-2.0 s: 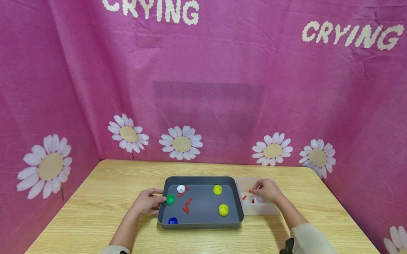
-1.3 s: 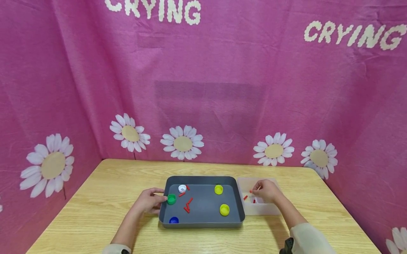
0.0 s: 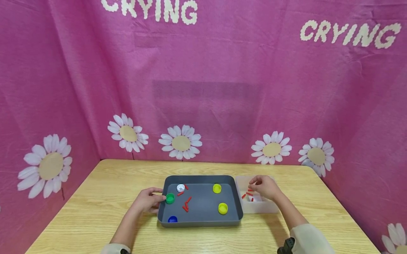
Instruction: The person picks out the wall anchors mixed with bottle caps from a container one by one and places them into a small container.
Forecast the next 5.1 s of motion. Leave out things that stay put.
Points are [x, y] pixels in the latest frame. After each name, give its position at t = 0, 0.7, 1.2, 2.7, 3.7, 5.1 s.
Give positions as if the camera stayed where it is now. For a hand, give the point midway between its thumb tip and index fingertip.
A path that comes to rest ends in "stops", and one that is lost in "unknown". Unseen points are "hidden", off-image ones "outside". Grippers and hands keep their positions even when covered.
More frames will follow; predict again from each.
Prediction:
red wall anchor: [189, 200] [189, 200] [189, 200] [189, 200] [189, 200] [199, 188]
right hand: [250, 184] [240, 179] [225, 181] [196, 195] [192, 199] [200, 187]

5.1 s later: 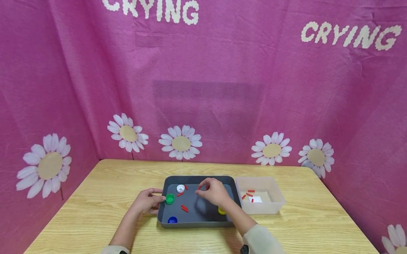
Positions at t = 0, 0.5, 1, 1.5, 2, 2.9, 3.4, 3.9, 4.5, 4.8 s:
red wall anchor: [199, 188] [208, 187] [216, 185] [227, 181] [241, 183] [255, 185] [257, 184] [257, 185] [250, 195] [250, 195]
right hand: [200, 187] [208, 186] [217, 184] [227, 181] [240, 182] [254, 184] [257, 183] [256, 184] [252, 180] [244, 179]

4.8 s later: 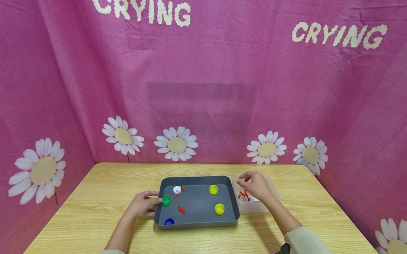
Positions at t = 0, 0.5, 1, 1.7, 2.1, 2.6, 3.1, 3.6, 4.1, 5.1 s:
red wall anchor: [181, 211] [181, 211] [181, 211] [181, 211] [181, 211] [181, 210] [182, 210] [192, 204] [213, 192] [248, 188]
right hand: [240, 178] [220, 183] [205, 194] [190, 207] [188, 210] [188, 209] [189, 208] [200, 202] [220, 190] [252, 188]

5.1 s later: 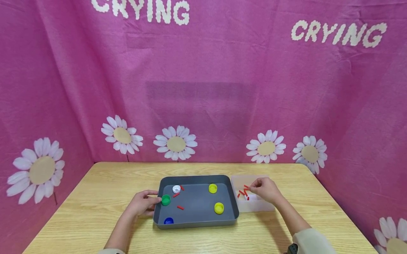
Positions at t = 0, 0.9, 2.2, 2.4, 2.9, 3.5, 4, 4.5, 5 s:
red wall anchor: [247, 187] [249, 187] [258, 196] stops
red wall anchor: [180, 207] [180, 207] [180, 207] [180, 207] [180, 207] [179, 208] [185, 201] [198, 193] [214, 185]
right hand: [251, 187] [253, 188] [213, 184] [203, 189] [188, 203] [186, 205] [191, 199] [203, 192] [218, 184]

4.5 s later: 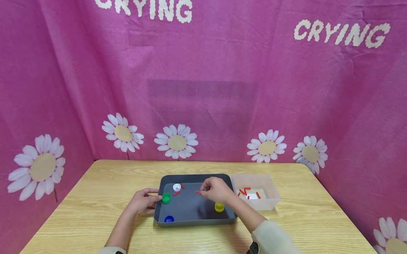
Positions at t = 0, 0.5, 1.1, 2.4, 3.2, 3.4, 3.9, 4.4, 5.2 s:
red wall anchor: [198, 192] [215, 184] [231, 181] [250, 189] [249, 194] stops
right hand: [204, 191] [219, 183] [237, 181] [250, 190] [251, 191] [252, 191] [251, 188] [244, 179] [223, 176]

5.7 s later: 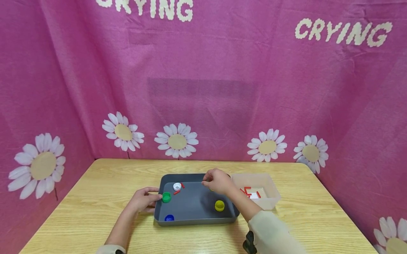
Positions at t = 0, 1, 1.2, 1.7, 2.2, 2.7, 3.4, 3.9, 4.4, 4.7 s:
red wall anchor: [177, 193] [177, 193] [177, 193] [177, 192] [177, 192] [177, 191] [185, 189] [190, 186] [200, 182] [205, 182]
right hand: [205, 181] [184, 191] [182, 191] [181, 191] [181, 189] [181, 189] [187, 187] [193, 185] [201, 182] [207, 182]

